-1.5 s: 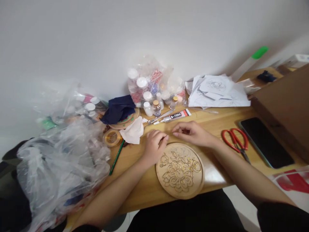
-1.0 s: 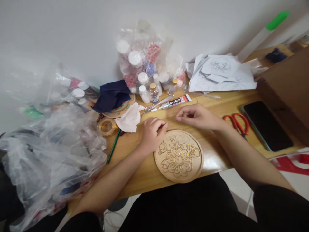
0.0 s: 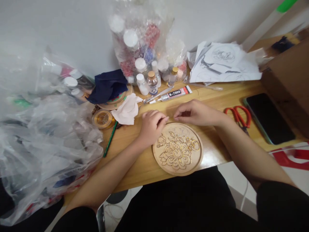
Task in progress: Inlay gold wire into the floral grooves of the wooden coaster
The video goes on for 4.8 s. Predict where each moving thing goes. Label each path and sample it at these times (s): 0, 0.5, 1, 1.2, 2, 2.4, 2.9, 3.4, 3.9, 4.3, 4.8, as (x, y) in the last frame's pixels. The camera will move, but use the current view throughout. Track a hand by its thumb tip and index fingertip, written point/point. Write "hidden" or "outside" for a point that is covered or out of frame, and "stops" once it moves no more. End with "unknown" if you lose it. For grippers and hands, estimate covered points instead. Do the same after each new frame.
right hand: (175, 121)/(175, 122) (175, 119)/(174, 120) (174, 116)/(174, 118) (174, 116)/(174, 118) (174, 115)/(176, 117) (174, 116)/(170, 116) (174, 116)/(174, 118) (174, 117)/(176, 119) (174, 116)/(175, 117) (172, 114)/(174, 115) (175, 117)/(178, 119)

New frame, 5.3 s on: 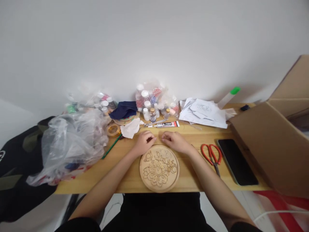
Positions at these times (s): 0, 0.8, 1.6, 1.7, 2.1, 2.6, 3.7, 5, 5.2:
red-handled scissors: (212, 157) (212, 157) (212, 157) (212, 157) (212, 157) (212, 157) (212, 157) (192, 129) (172, 128)
long thin gold wire: (159, 138) (158, 140) (159, 140) (160, 139) (161, 137) (161, 138) (166, 140) (157, 136) (157, 135)
left hand: (158, 138)/(154, 139) (154, 141)/(152, 144) (156, 141)/(153, 144) (156, 140)/(153, 144) (156, 140)/(152, 143) (155, 139)/(152, 142) (153, 138)/(154, 140) stops
right hand: (163, 141)/(162, 143) (163, 141)/(162, 142) (164, 141)/(163, 142) (165, 140)/(163, 141) (167, 137)/(165, 139) (168, 136)/(166, 138) (194, 127)/(193, 126) (200, 127)/(192, 133) (179, 125)/(172, 127)

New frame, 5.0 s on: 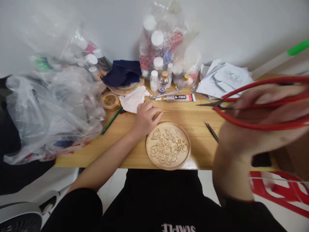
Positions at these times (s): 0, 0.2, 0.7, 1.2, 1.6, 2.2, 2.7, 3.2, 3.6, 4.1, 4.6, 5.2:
red-handled scissors: (251, 104) (203, 101) (190, 107) (186, 107) (185, 106) (181, 102) (204, 92) (223, 125) (230, 130) stops
long thin gold wire: (169, 111) (169, 110) (168, 111) (167, 112) (168, 111) (167, 112) (171, 115) (175, 118) (180, 122) stops
short gold wire piece: hidden hidden hidden hidden hidden hidden hidden (169, 121) (162, 141) (172, 149) (173, 152) (175, 150)
left hand: (161, 111)/(162, 113) (162, 111)/(161, 113) (163, 111)/(163, 113) (163, 112)/(163, 113) (162, 112)/(164, 113) (162, 110)/(163, 112) (159, 108)/(161, 110) (165, 120)/(166, 122) (158, 143)/(161, 143) (168, 150)/(171, 150) (169, 152)/(172, 153) (171, 153)/(174, 149)
right hand: outside/(251, 112) (231, 95)/(204, 101) (203, 106)/(190, 107) (196, 106)/(184, 107) (193, 104)/(183, 107) (189, 92)/(178, 103) (228, 80)/(205, 91) (221, 125)/(222, 125) (198, 136)/(196, 133) (175, 153)/(173, 153) (176, 154)/(174, 155) (178, 154)/(175, 154)

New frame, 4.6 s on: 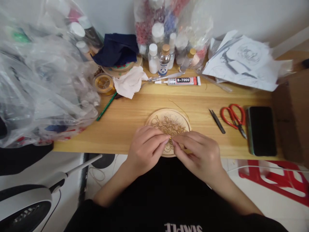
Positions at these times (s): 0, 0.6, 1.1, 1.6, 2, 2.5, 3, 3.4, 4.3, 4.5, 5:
B-7000 glue tube: (183, 81) (183, 81) (183, 81) (183, 81) (183, 81) (183, 81) (183, 81) (181, 80) (183, 90) (190, 86) (200, 87)
short gold wire piece: (171, 139) (173, 137) (173, 134) (174, 132) (174, 129) (174, 131) (171, 125) hidden hidden hidden hidden
small white glue cap: (158, 82) (158, 82) (158, 82) (158, 82) (158, 82) (158, 82) (158, 82) (157, 83) (151, 95) hidden hidden
left hand: (166, 139)/(170, 139) (169, 140)/(172, 136) (169, 136)/(172, 136) (169, 133)/(174, 132) (167, 132)/(172, 130) (168, 133)/(174, 132) (166, 125)/(170, 126) (150, 102)/(152, 105) (160, 99)/(157, 82) (169, 94)/(163, 97) (173, 86)/(172, 94)
right hand: (175, 141)/(172, 142) (177, 141)/(173, 140) (176, 138)/(173, 138) (177, 135)/(174, 136) (180, 136)/(175, 131) (177, 136)/(174, 137) (176, 129)/(170, 129) (189, 83)/(185, 75) (186, 94)/(183, 86) (195, 91)/(203, 72) (209, 75)/(192, 85)

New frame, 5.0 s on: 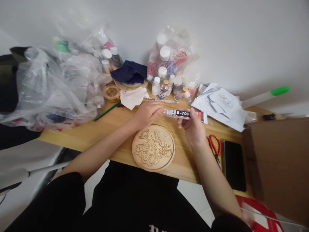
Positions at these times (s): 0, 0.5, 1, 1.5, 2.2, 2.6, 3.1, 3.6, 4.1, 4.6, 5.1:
round wooden floral coaster: (154, 148) (154, 149) (155, 146) (160, 138) (161, 138) stops
B-7000 glue tube: (184, 114) (194, 115) (196, 116) (197, 116) (181, 140) (176, 143) (179, 143) (181, 144) stops
left hand: (166, 108)/(164, 114) (144, 123)/(136, 129) (146, 126)/(141, 129) (142, 148)/(140, 155) (148, 163)/(140, 164) (146, 160)/(141, 164) (151, 163)/(144, 155) (153, 171)/(145, 156) (155, 169)/(147, 154) (148, 159)/(146, 151) (159, 163)/(154, 142)
right hand: (190, 108)/(179, 111) (201, 107)/(191, 111) (203, 109)/(192, 112) (206, 109)/(195, 112) (183, 135)/(177, 136) (173, 140)/(168, 138) (178, 138)/(171, 138) (179, 140)/(171, 140) (177, 140)/(170, 140) stops

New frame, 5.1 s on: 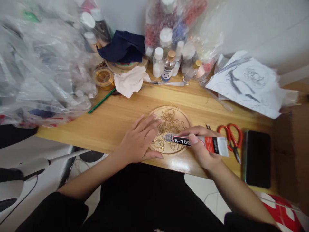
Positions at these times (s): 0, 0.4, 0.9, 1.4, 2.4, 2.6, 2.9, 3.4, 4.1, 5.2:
B-7000 glue tube: (193, 142) (194, 142) (190, 139) (201, 102) stops
black tweezers: (209, 128) (209, 128) (209, 128) (209, 128) (209, 128) (209, 132) (248, 152) (190, 124) (181, 132) (181, 131)
left hand: (165, 162)/(158, 136) (155, 150)/(148, 138) (156, 156)/(148, 147) (154, 148)/(149, 144) (147, 143)/(148, 136) (151, 144)/(148, 137) (160, 156)/(155, 143) (162, 165)/(157, 144) (161, 166)/(158, 144) (160, 163)/(158, 143)
right hand: (186, 135)/(180, 136) (188, 136)/(180, 135) (186, 133)/(179, 133) (205, 114)/(202, 98) (213, 118)/(223, 118) (213, 136)/(208, 126) (246, 142)/(235, 132) (193, 125)/(180, 118) (172, 131)/(173, 125) (173, 134)/(172, 127)

